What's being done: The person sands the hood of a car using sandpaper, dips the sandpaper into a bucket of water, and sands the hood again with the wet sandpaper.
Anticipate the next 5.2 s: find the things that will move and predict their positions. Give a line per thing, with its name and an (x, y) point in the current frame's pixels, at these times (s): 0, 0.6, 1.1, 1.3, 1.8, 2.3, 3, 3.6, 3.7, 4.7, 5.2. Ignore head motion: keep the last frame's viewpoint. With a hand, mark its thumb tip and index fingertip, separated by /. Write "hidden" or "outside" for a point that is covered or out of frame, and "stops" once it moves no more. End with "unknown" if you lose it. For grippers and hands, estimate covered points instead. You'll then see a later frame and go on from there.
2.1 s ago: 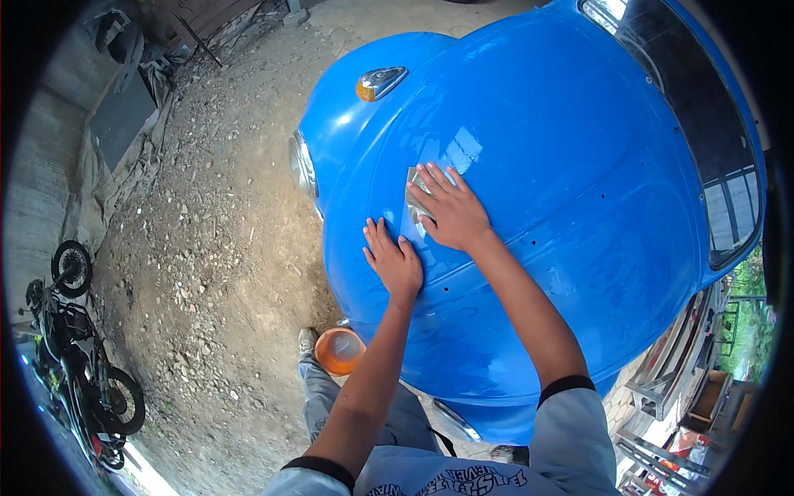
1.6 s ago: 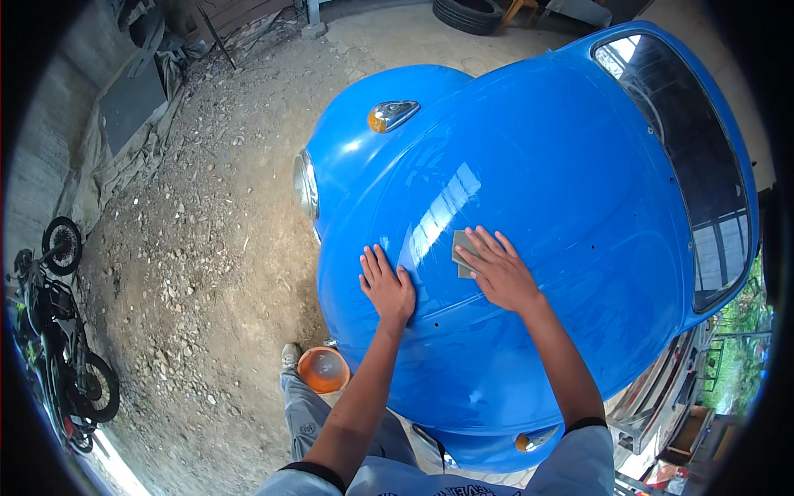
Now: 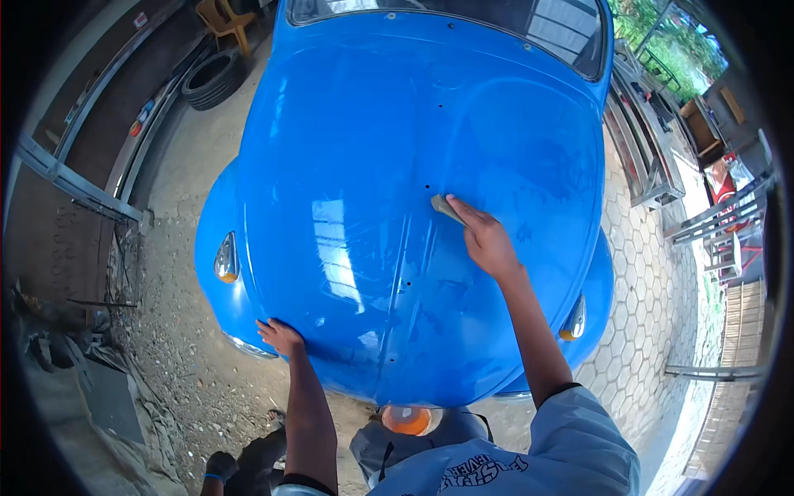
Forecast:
folded grey sandpaper: (445, 207) (524, 294) (486, 304) (490, 301) (484, 332) (439, 373) (406, 367) (398, 376) (386, 365) (401, 301) (368, 338)
left hand: (267, 317)/(255, 319) (444, 235)/(457, 207) (448, 236)/(466, 212) (452, 234)/(468, 209) (465, 229)/(477, 208) (472, 239)/(481, 220) (359, 268)/(381, 264) (363, 276)/(385, 263) (361, 275)/(383, 261) (377, 290)/(390, 269) (365, 275)/(371, 255)
right hand: (462, 232)/(439, 208) (503, 310)/(527, 293) (464, 319)/(481, 301) (469, 317)/(484, 301) (463, 343)/(478, 328) (426, 380)/(442, 370) (394, 372)/(419, 367) (377, 375)/(405, 374) (361, 356)/(389, 354) (385, 314)/(403, 291) (364, 357)/(367, 329)

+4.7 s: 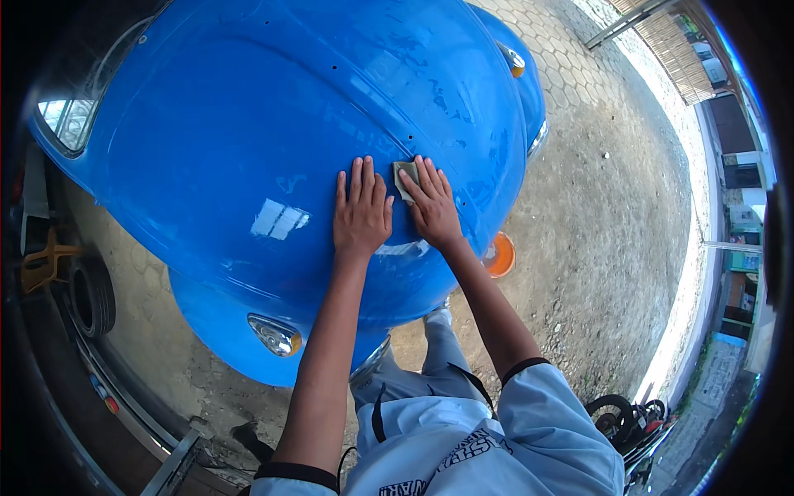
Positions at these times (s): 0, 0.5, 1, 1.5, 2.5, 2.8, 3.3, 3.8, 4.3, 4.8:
folded grey sandpaper: (407, 180) (424, 232) (398, 134) (406, 205) (353, 283) (354, 286) (379, 302) (432, 269) (422, 265) (337, 310)
left hand: (387, 193)/(373, 172) (365, 198)/(349, 182) (315, 208)/(289, 210) (355, 256)/(330, 253) (395, 290)/(372, 308) (414, 275)/(393, 295) (424, 274)/(403, 290) (420, 285)/(407, 302) (425, 271)/(413, 290) (432, 275)/(421, 295)
right hand: (410, 203)/(399, 171) (440, 246)/(416, 227) (423, 148)/(400, 122) (426, 216)/(401, 200) (371, 273)/(353, 285) (372, 274)/(356, 287) (394, 291)/(378, 304) (435, 250)/(431, 267) (430, 245)/(426, 262) (345, 291)/(335, 308)

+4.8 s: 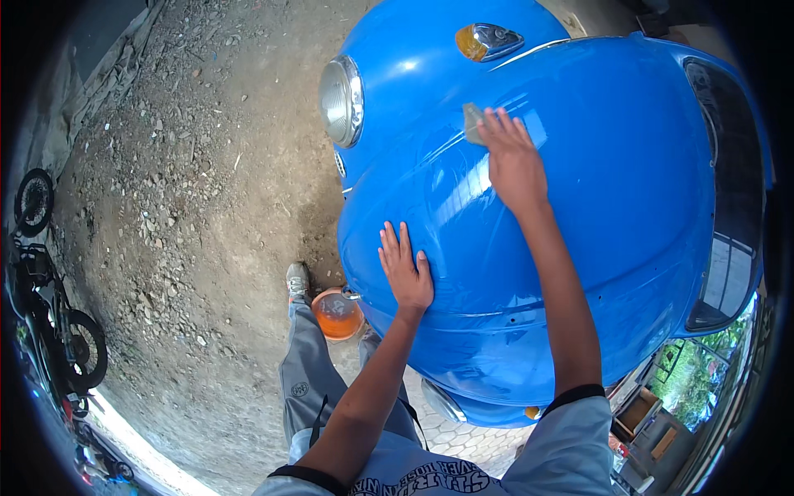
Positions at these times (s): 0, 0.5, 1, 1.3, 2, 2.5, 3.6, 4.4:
folded grey sandpaper: (476, 124) (573, 144) (465, 270) (595, 279) (610, 288) (656, 249) (536, 243) (520, 277)
left hand: (424, 248)/(402, 221) (429, 248)/(407, 218) (419, 246)/(405, 216) (416, 243)/(399, 217) (508, 254)/(498, 221) (533, 249)/(527, 211) (527, 248)/(529, 211) (413, 294)/(398, 275)
right hand: (491, 148)/(480, 123) (577, 172)/(565, 145) (491, 290)/(469, 277) (586, 306)/(588, 280) (594, 305)/(610, 285) (643, 271)/(646, 249) (537, 274)/(536, 249) (537, 296)/(521, 279)

